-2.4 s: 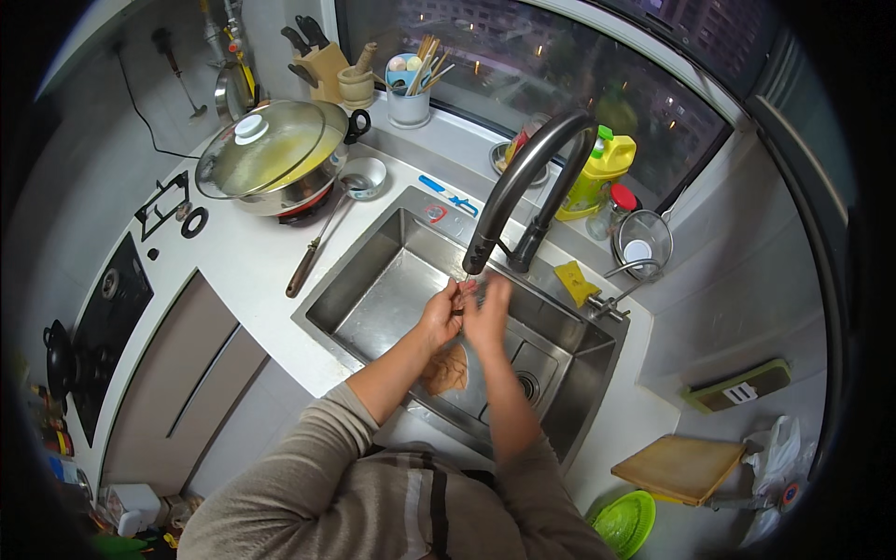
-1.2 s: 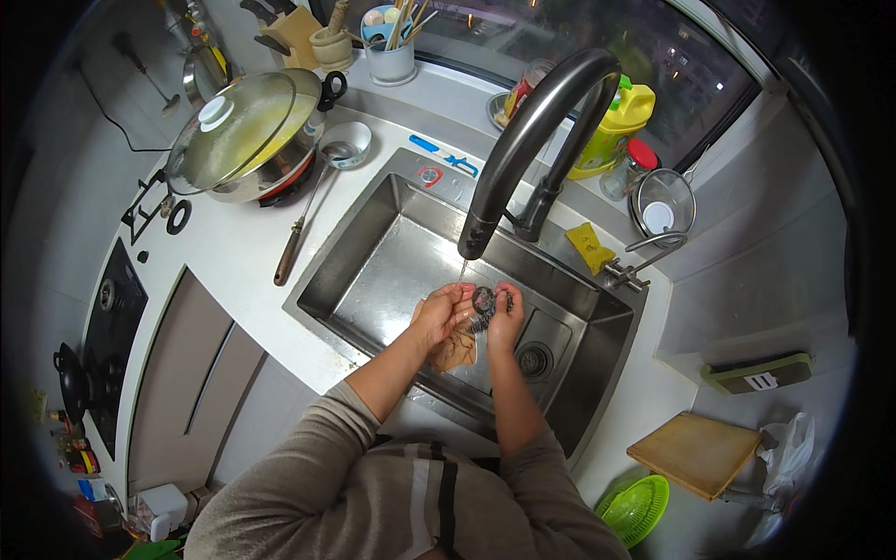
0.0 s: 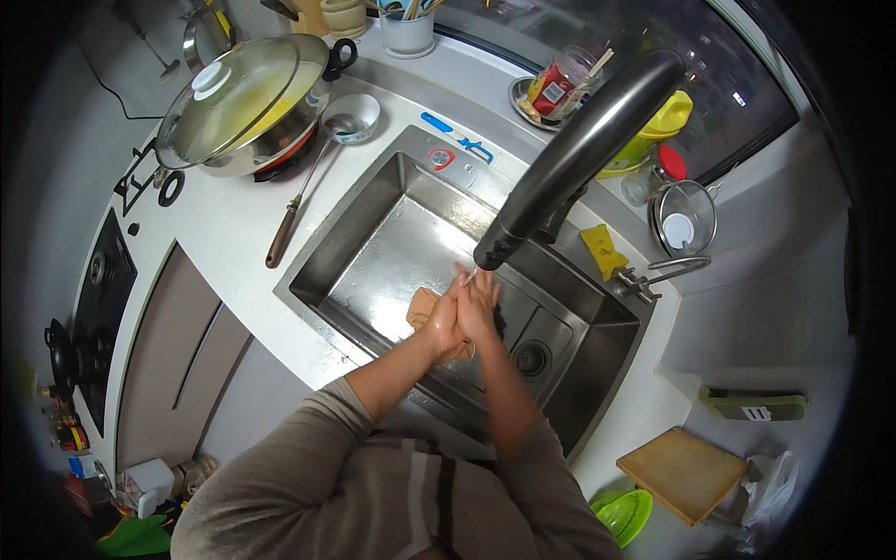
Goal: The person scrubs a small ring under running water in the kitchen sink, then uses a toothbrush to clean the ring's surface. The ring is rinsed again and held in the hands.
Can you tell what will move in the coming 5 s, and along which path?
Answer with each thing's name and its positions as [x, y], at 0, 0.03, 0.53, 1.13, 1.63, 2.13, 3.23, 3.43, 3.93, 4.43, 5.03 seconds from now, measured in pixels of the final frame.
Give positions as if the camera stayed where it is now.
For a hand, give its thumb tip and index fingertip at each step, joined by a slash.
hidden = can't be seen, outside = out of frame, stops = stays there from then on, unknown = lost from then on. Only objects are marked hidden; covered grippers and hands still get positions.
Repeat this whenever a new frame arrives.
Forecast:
small metal ring: hidden hidden [468, 297] [460, 279] [457, 289] hidden hidden hidden [466, 282] [463, 281] [471, 288]
left hand: [460, 273]/[487, 275] [464, 277]/[491, 279] [458, 278]/[478, 279] [434, 253]/[472, 255] [443, 262]/[466, 263] [440, 261]/[459, 263] [493, 247]/[502, 255] [508, 272]/[503, 267] [461, 277]/[463, 251] [450, 277]/[452, 253] [460, 280]/[459, 286]
right hand: [462, 281]/[468, 265] [468, 276]/[475, 261] [482, 279]/[490, 266] [467, 277]/[472, 273] [470, 280]/[466, 283] [445, 252]/[459, 259] [503, 263]/[472, 257] [505, 271]/[478, 256] [486, 272]/[469, 259] [481, 272]/[469, 255] [478, 281]/[470, 267]

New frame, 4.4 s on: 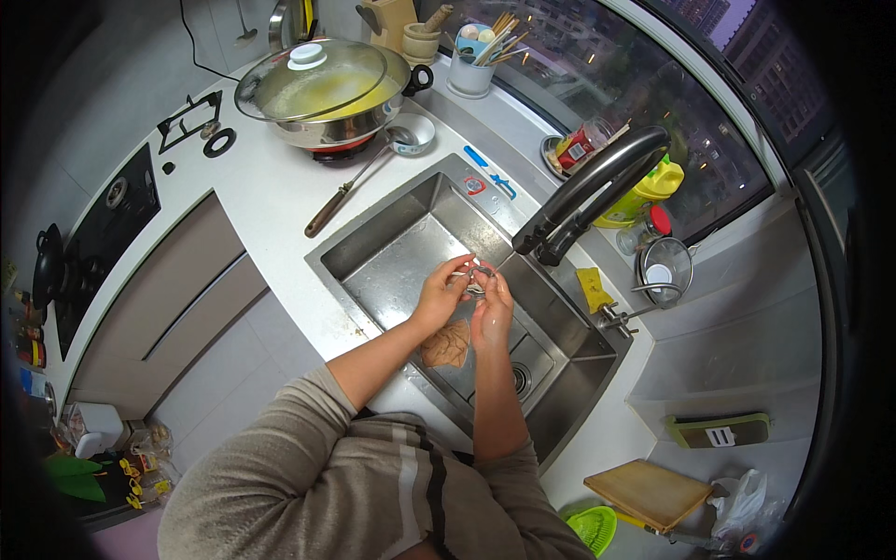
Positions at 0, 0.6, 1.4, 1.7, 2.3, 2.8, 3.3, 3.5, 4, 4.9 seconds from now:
left hand: [467, 276]/[472, 258] [474, 280]/[472, 286] stops
right hand: [493, 277]/[484, 263] [490, 282]/[485, 271] [497, 274]/[491, 270] [499, 276]/[493, 269] [498, 275]/[491, 270] [500, 276]/[493, 266] [513, 269]/[501, 266] [499, 280]/[498, 274] stops

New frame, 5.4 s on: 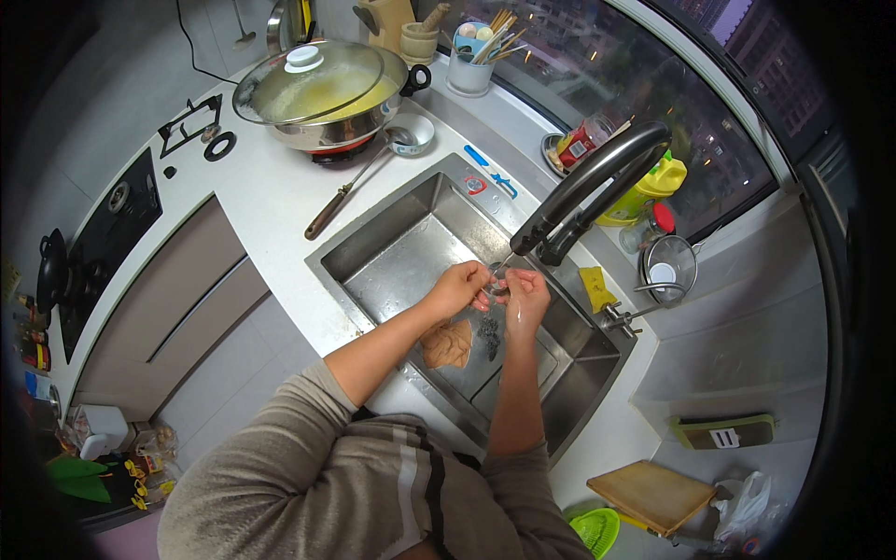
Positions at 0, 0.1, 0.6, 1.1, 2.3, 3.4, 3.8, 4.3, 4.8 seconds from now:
small metal ring: [497, 279] [496, 279] [489, 276] [490, 273] [488, 277] [483, 289] [478, 305] [478, 295] [472, 293]
left hand: [486, 276]/[490, 279] [488, 287]/[493, 279] [478, 273]/[486, 270] [479, 276]/[480, 267] [479, 265]/[492, 270] [475, 278]/[481, 279] [481, 292]/[487, 299] [480, 283]/[486, 289] [477, 280]/[483, 286]
right hand: [511, 270]/[513, 273] [514, 271]/[516, 276] [500, 283]/[504, 286] [502, 281]/[502, 282] [499, 292]/[500, 285] [499, 288]/[499, 292] [488, 294]/[493, 298] [492, 297]/[490, 290] [487, 293]/[489, 289]

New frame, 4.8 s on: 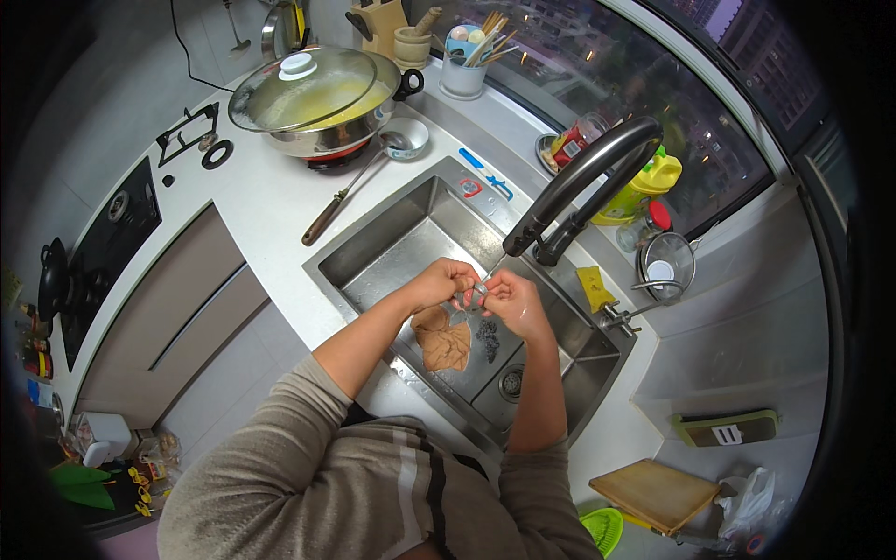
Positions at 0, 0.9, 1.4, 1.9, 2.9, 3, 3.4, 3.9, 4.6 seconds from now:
small metal ring: [469, 295] [480, 279] [479, 283] [480, 284] [484, 272] [484, 272] [484, 273] [485, 275] [487, 283]
left hand: [473, 283]/[480, 288] [468, 270]/[480, 266] [469, 274]/[479, 270] [468, 276]/[473, 272] [477, 287]/[474, 270] [476, 287]/[473, 269] [475, 287]/[473, 273] [475, 285]/[474, 274] [478, 275]/[480, 281]
right hand: [484, 295]/[485, 291] [492, 286]/[494, 265] [492, 286]/[491, 270] [497, 282]/[493, 270] [493, 284]/[503, 271] [491, 283]/[503, 270] [489, 286]/[502, 276] [490, 287]/[502, 277] [528, 231]/[531, 229]

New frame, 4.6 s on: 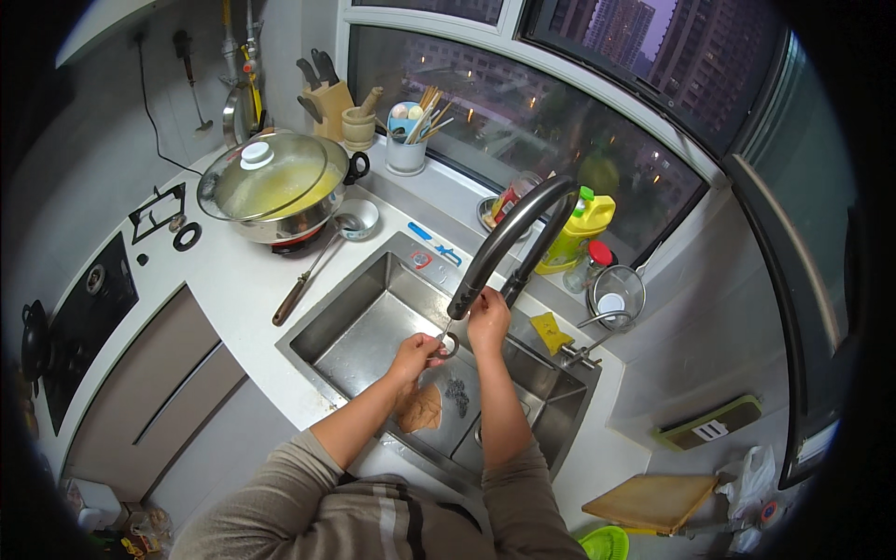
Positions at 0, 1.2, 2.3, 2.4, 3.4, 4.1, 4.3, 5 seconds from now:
small metal ring: [445, 344] [423, 359] [431, 369] stops
left hand: [436, 339]/[439, 344] [417, 343]/[429, 348] [435, 356]/[436, 367] [436, 356]/[436, 368] [436, 356]/[439, 367] [431, 345]/[434, 357] stops
right hand: [476, 292]/[478, 290] [444, 356]/[444, 353] [442, 375]/[446, 375] [442, 376]/[446, 376] [443, 376]/[443, 378] [442, 369]/[438, 367] stops

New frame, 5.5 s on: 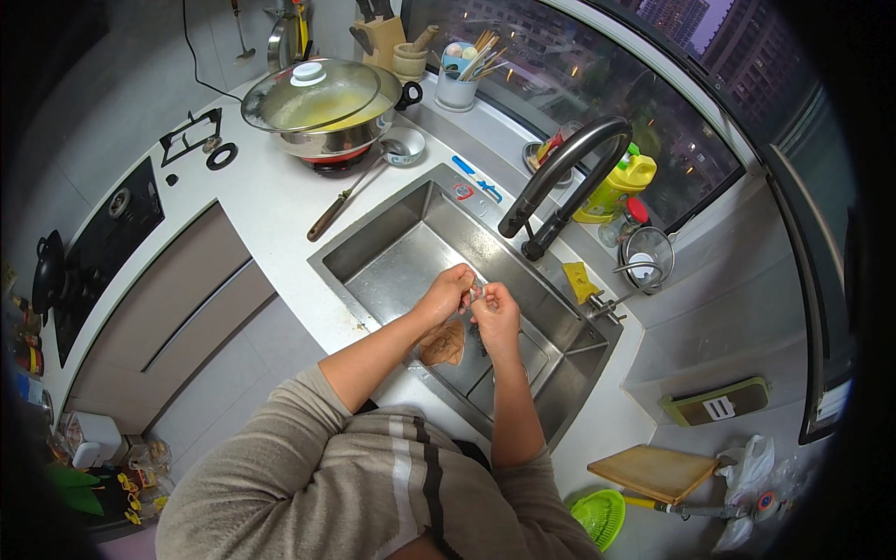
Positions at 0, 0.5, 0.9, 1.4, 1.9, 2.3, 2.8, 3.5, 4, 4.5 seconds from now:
small metal ring: [473, 291] [470, 284] [484, 276] [473, 278] [474, 280] [479, 287] stops
left hand: [472, 274]/[475, 285] [466, 269]/[467, 278] [470, 275]/[466, 270] [475, 284]/[476, 282] [474, 287]/[475, 285] [471, 295]/[481, 284] [464, 303]/[485, 286] [470, 305]/[491, 292] [463, 284]/[467, 282] [465, 286]/[472, 290]
right hand: [471, 299]/[475, 296] [468, 300]/[470, 292] [489, 289]/[488, 289] [480, 294]/[482, 289] [481, 295]/[483, 295] [490, 292]/[489, 293] [492, 292]/[491, 291] [501, 293]/[500, 289] [495, 291]/[495, 288] [480, 293]/[486, 287]

